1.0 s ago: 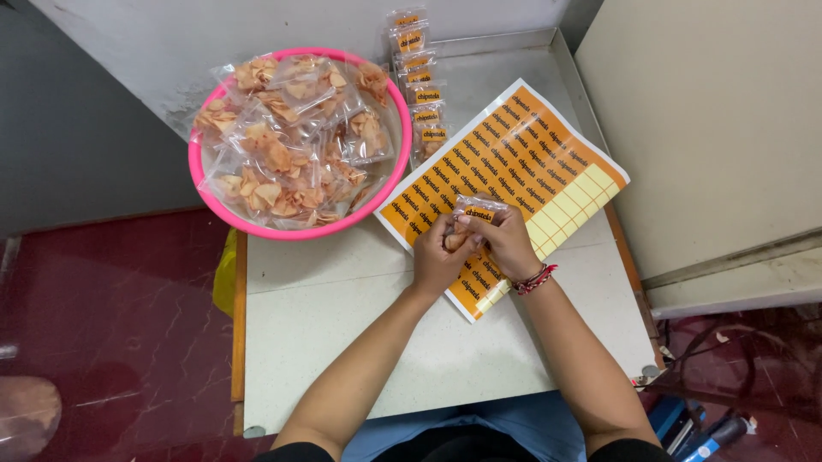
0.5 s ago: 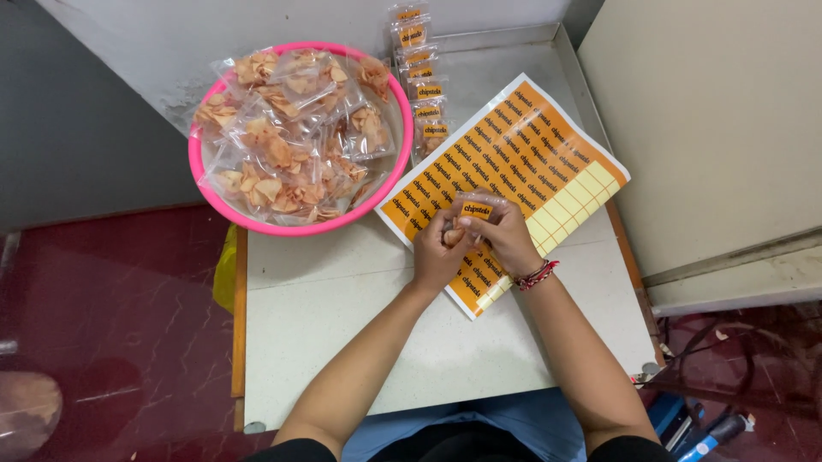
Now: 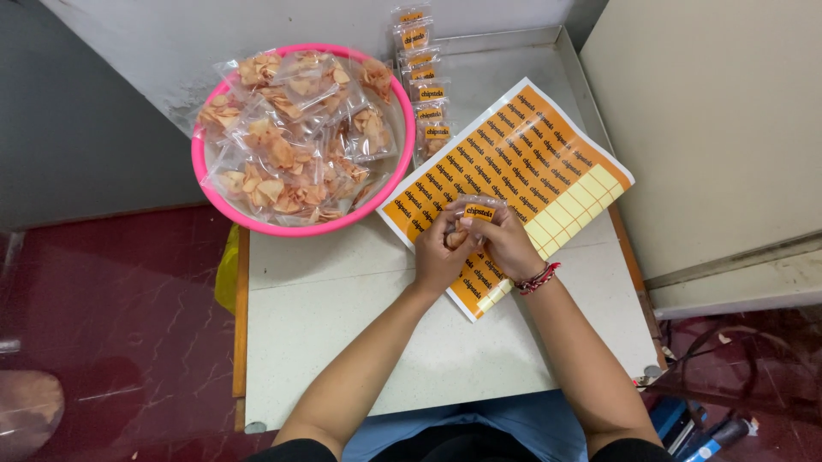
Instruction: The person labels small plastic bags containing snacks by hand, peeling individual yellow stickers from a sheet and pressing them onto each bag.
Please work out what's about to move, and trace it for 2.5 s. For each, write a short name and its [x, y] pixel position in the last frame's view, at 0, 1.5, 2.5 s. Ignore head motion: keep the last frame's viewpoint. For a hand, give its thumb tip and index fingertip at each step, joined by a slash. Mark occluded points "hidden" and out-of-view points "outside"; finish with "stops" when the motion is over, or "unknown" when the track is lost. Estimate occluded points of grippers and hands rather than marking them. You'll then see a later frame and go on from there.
right hand: [457, 216]/[452, 194] [466, 202]/[461, 211] [476, 202]/[471, 196]

